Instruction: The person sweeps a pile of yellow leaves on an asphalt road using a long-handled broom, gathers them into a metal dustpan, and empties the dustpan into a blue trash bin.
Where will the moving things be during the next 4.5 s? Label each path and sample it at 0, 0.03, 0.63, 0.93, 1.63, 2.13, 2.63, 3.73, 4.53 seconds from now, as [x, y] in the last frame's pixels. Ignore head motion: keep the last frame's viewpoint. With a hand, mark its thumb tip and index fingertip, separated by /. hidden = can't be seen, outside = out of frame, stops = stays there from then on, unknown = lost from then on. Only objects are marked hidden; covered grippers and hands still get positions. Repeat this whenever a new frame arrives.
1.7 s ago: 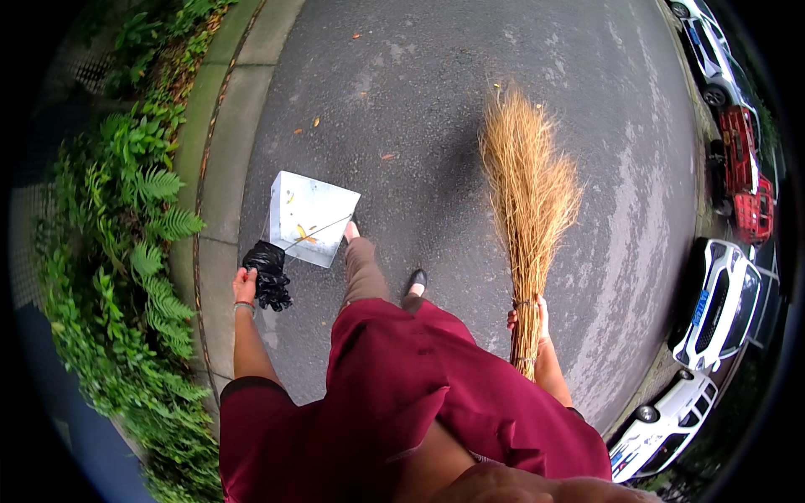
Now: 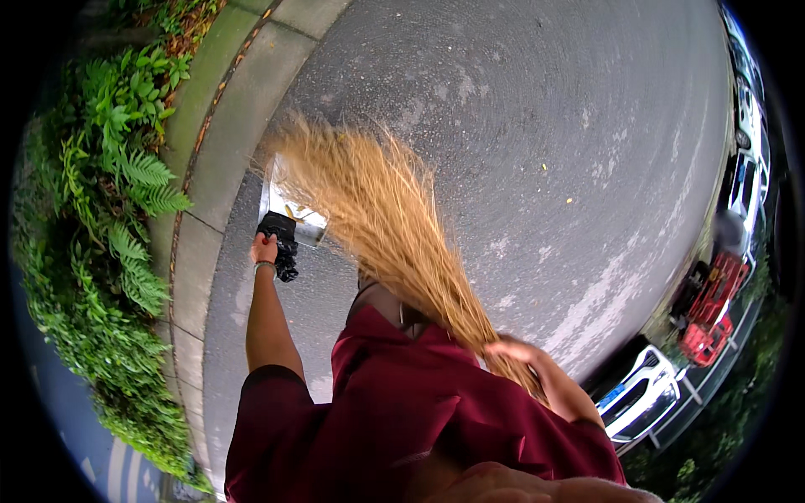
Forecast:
long-handled straw broom: [402, 245] [403, 252] [411, 225] [468, 208] [667, 48] [633, 1] [668, 5] [720, 41] hidden
metal dustpan with black-wrapped handle: [289, 211] [286, 212] [288, 200] [304, 187] outside outside outside outside outside
left hand: [275, 235]/[267, 241] [274, 236]/[267, 243] [281, 241]/[272, 248] [279, 226]/[270, 233] outside outside outside outside outside
right hand: [484, 350]/[483, 343] [494, 359]/[490, 352] [495, 333]/[494, 324] [563, 350]/[543, 349] [672, 100]/[657, 100] [655, 35]/[644, 46] [713, 61]/[697, 64] [722, 54]/[717, 44] unknown

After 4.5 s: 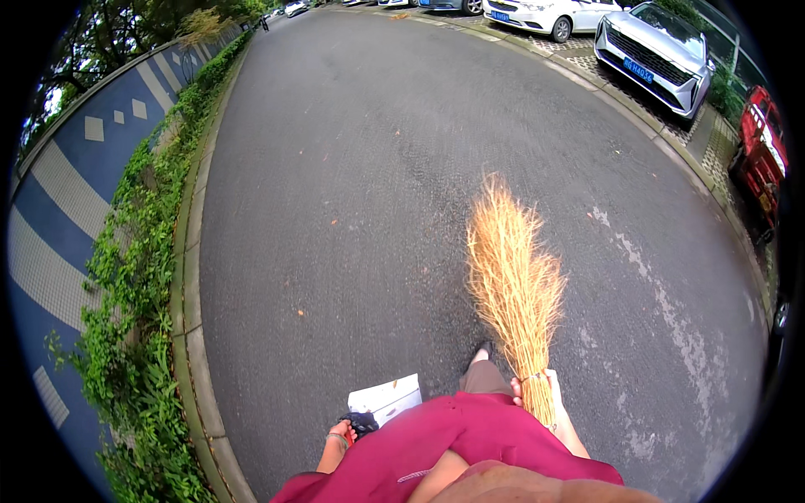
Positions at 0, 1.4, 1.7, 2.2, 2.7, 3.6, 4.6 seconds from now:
long-handled straw broom: [521, 302] [415, 58] [396, 52] [411, 31] [383, 27] [377, 13] [368, 7]
metal dustpan with black-wrapped handle: [384, 402] [367, 117] [370, 111] [372, 83] [370, 54] [361, 47] [355, 31]
left hand: [349, 419]/[350, 425] [356, 123]/[358, 125] [359, 116]/[360, 117] [359, 87]/[360, 87] [360, 56]/[360, 56] [355, 47]/[355, 48] [350, 31]/[350, 31]
right hand: [546, 365]/[517, 378] [429, 64]/[423, 69] [414, 55]/[409, 60] [415, 35]/[410, 39] [395, 27]/[392, 30] [383, 13]/[381, 16] [372, 7]/[372, 9]

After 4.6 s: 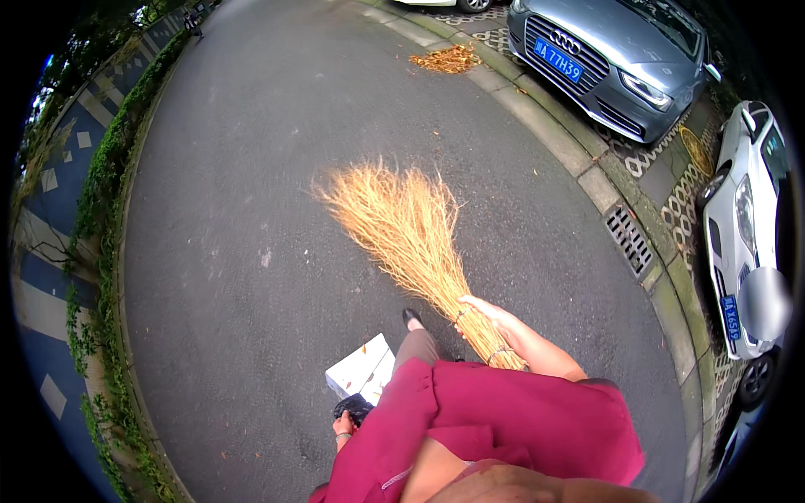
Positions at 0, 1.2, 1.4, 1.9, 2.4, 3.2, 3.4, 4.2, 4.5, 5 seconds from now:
long-handled straw broom: [421, 258] [447, 48] [467, 54] [469, 56] [421, 22] [337, 25] [349, 21] outside [428, 8] [410, 1]
metal dustpan with black-wrapped handle: [361, 372] [349, 114] [359, 91] [359, 61] [353, 52] [320, 57] [318, 54] [372, 21] [397, 10] [412, 18]
left hand: [345, 410]/[350, 418] [322, 124]/[321, 127] [326, 94]/[325, 97] [329, 55]/[326, 57] [325, 51]/[322, 52] [299, 57]/[299, 58] [298, 53]/[298, 53] [351, 15]/[348, 16] [374, 3]/[370, 3] [404, 11]/[400, 12]
right hand: [462, 302]/[458, 319] [455, 60]/[449, 71] [463, 62]/[453, 71] [461, 60]/[452, 65] [405, 22]/[397, 28] [341, 25]/[341, 32] [351, 22]/[348, 27] [401, 1]/[398, 6] [421, 10]/[415, 13] outside

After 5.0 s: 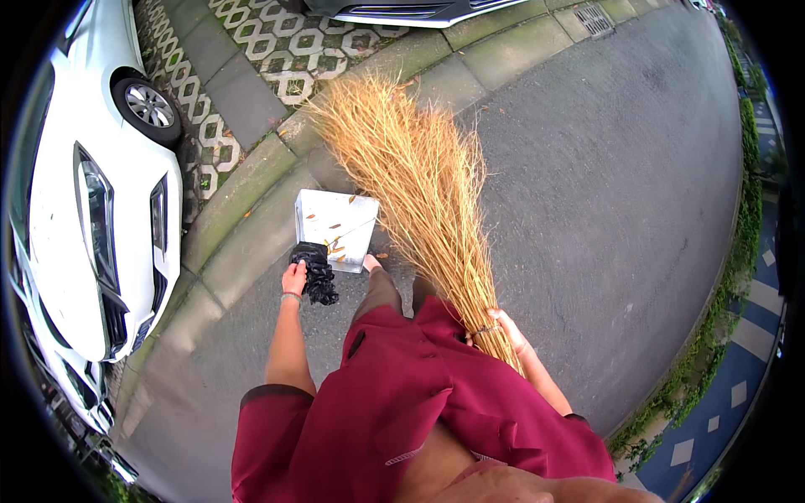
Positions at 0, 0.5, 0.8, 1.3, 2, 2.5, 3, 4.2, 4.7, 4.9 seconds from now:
long-handled straw broom: [438, 226] [496, 161] [449, 188] [416, 215] [417, 255] [395, 285] [451, 278] [400, 263] [433, 290] [436, 308]
metal dustpan with black-wrapped handle: [335, 230] [333, 193] [328, 168] [317, 165] [327, 174] [314, 177] [319, 190] [301, 187] [303, 203] [315, 199]
pile of yellow leaves: [397, 152] [397, 152] [374, 156] [333, 187] [356, 174] [336, 159] [349, 173] [306, 171] [317, 188] [322, 186]
left hand: [303, 261]/[305, 271] [298, 209]/[291, 215] [300, 184]/[294, 190] [308, 167]/[302, 170] [311, 182]/[304, 182] [306, 187]/[299, 190] [271, 208]/[267, 213] [298, 193]/[290, 201] [248, 244]/[245, 249] [251, 234]/[249, 239]
right hand: [491, 311]/[469, 322] [500, 208]/[496, 218] [482, 262]/[487, 256] [464, 339]/[476, 321] [418, 340]/[417, 346] [437, 409]/[433, 412] [446, 409]/[440, 400] [430, 409]/[436, 400] [404, 413]/[395, 411] [408, 399]/[392, 401]

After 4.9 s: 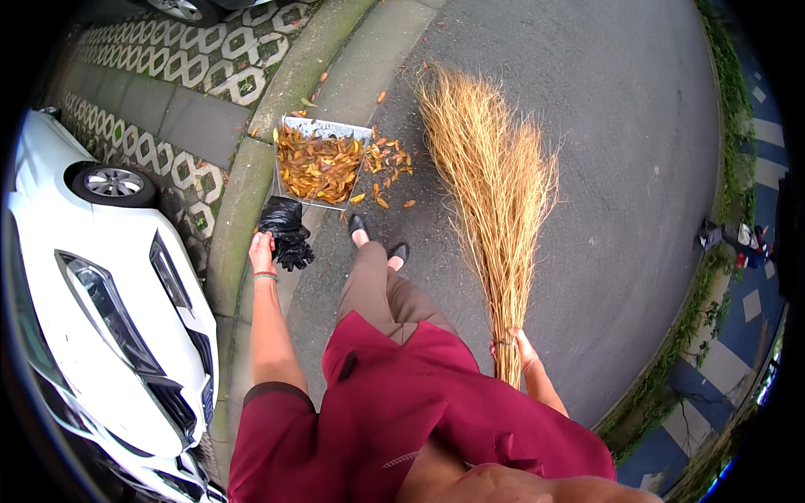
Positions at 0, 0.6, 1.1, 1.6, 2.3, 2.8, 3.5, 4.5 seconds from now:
long-handled straw broom: [497, 220] [412, 271] [428, 264] [415, 189] [422, 168] [414, 241] [472, 286] [372, 322]
metal dustpan with black-wrapped handle: [321, 165] [309, 216] [300, 211] [301, 203] [294, 203] [279, 220] [283, 245] [271, 277]
pile of yellow leaves: [320, 165] [309, 217] [299, 207] [299, 202] [292, 200] [285, 227] [281, 248] [270, 277]
left hand: [269, 233]/[268, 239] [268, 219]/[265, 227] [269, 227]/[264, 237] [259, 224]/[257, 236] [264, 225]/[262, 235] [264, 229]/[263, 236] [253, 283]/[251, 292] [263, 301]/[260, 308]
right hand: [511, 330]/[493, 341] [427, 369]/[420, 376] [452, 406]/[442, 400] [445, 267]/[446, 272] [473, 267]/[475, 271] [499, 396]/[504, 372] [452, 403]/[453, 398] [413, 451]/[412, 438]

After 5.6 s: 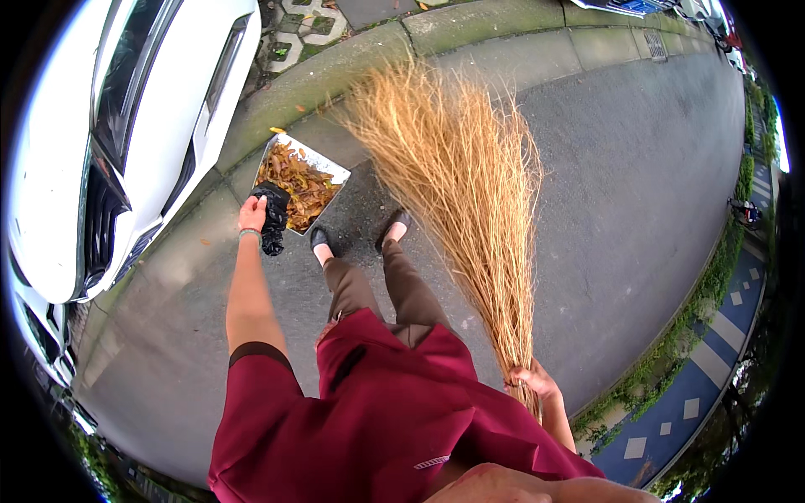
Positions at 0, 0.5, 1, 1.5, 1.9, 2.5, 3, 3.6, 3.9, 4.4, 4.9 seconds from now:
long-handled straw broom: [475, 220] [390, 278] [400, 280] [282, 312] [247, 369] [238, 351] [202, 359] [201, 359] [183, 357] [121, 370] [119, 394]
metal dustpan with black-wrapped handle: [299, 185] [271, 209] [252, 259] [207, 316] [181, 319] [181, 325] [210, 357] [237, 362] [230, 362] [198, 378] [173, 396]
pile of yellow leaves: [298, 185] [273, 214] [249, 262] [205, 316] [180, 318] [180, 325] [210, 359] [237, 363] [232, 364] [199, 379] [173, 395]
left hand: [264, 197]/[259, 208] [267, 203]/[264, 209] [212, 322]/[211, 330] [190, 349]/[191, 353] [181, 335]/[183, 336] [187, 356]/[188, 359] [229, 384]/[232, 387] [254, 378]/[257, 380] [249, 381]/[251, 383] [229, 404]/[229, 405] [189, 407]/[188, 407]
right hand: [513, 373]/[510, 356] [442, 426]/[452, 399] [404, 397]/[403, 389] [314, 386]/[326, 381] [302, 474]/[318, 462] [309, 477]/[320, 465] [250, 407]/[267, 405] [200, 391]/[205, 386] [164, 423]/[169, 411] [115, 372]/[122, 370] [108, 385]/[117, 389]

